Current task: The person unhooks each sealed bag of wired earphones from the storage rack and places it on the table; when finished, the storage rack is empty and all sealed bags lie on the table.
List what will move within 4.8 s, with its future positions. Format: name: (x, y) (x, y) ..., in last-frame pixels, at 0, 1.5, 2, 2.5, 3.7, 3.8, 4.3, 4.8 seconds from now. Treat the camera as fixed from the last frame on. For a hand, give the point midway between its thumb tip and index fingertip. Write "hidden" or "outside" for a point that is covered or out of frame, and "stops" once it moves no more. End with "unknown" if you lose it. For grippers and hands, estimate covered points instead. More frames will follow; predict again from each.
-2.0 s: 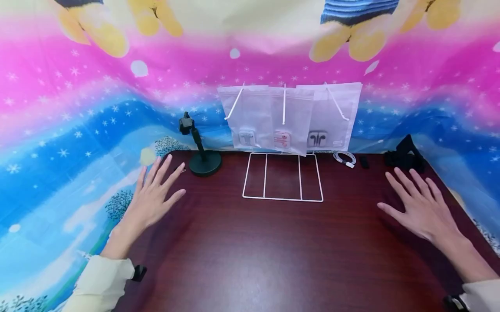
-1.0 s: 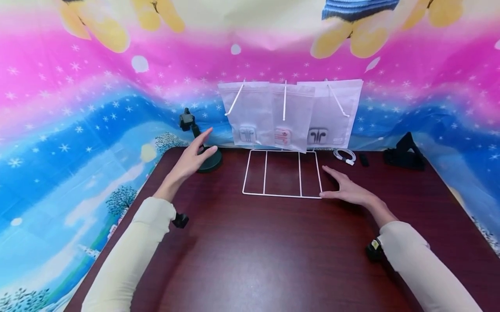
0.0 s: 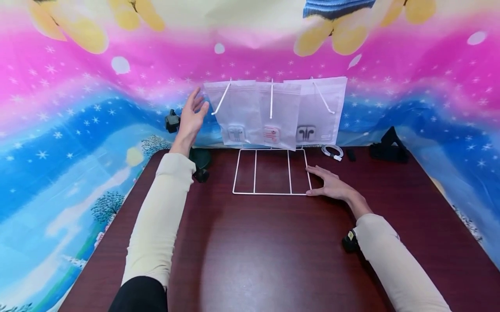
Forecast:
sealed bag with blue earphones: (233, 114) (231, 120) (227, 138) (220, 148) (208, 176) (206, 175) (201, 187) (205, 203)
left hand: (200, 95) (201, 106) (192, 118) (183, 124) (172, 149) (169, 149) (164, 154) (178, 169)

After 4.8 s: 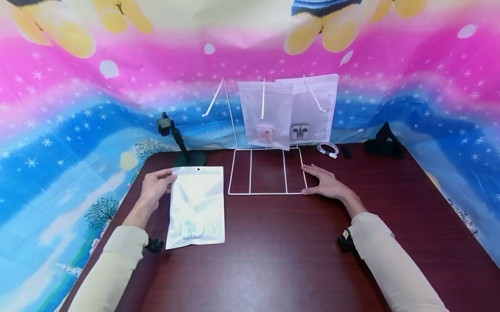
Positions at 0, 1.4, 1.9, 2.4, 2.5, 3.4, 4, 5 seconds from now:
sealed bag with blue earphones: (197, 206) (208, 216) stops
sealed bag with pink earphones: (266, 115) (266, 115) (266, 115) (266, 115) (266, 115) (266, 115) (268, 115) (265, 136)
left hand: (172, 171) (176, 165) (192, 138) (216, 124) (219, 123) (234, 106) (241, 104) (239, 114)

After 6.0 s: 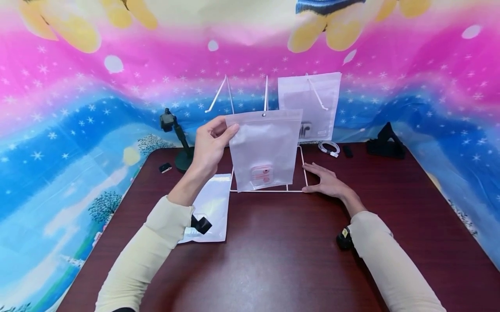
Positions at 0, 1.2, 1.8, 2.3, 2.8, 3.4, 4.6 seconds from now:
sealed bag with pink earphones: (264, 150) (191, 186) (136, 200) (120, 212) (129, 212) (148, 209) (150, 212)
left hand: (235, 123) (157, 158) (101, 169) (87, 174) (105, 173) (123, 178) (154, 161)

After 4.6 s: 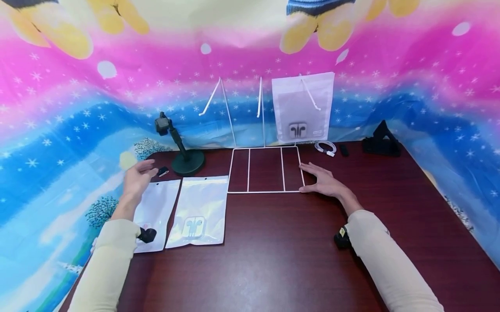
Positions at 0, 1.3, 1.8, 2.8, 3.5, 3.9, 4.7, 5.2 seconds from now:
sealed bag with black earphones: (302, 108) (302, 108) (302, 108) (302, 108) (301, 110) (302, 115) (314, 143) (318, 150)
left hand: (151, 165) (226, 174) stops

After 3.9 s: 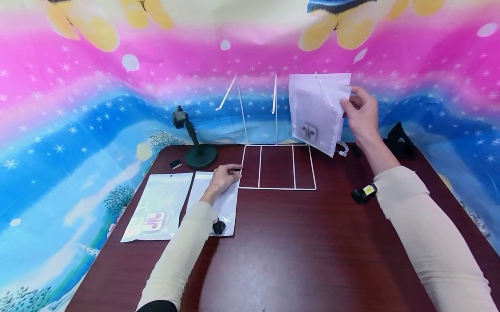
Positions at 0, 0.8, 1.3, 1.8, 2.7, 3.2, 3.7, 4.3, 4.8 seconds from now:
sealed bag with black earphones: (317, 114) (329, 141) (333, 147) (351, 171) (355, 194) (353, 197) (350, 198) stops
right hand: (337, 94) (355, 109) (362, 113) (376, 132) (371, 160) (368, 165) (367, 164) (371, 152) (369, 122)

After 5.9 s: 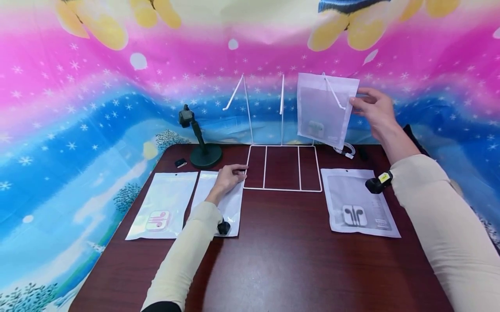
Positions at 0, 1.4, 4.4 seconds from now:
sealed bag with green earphones: (326, 110) (344, 145) hidden
right hand: (346, 93) (369, 111) unknown

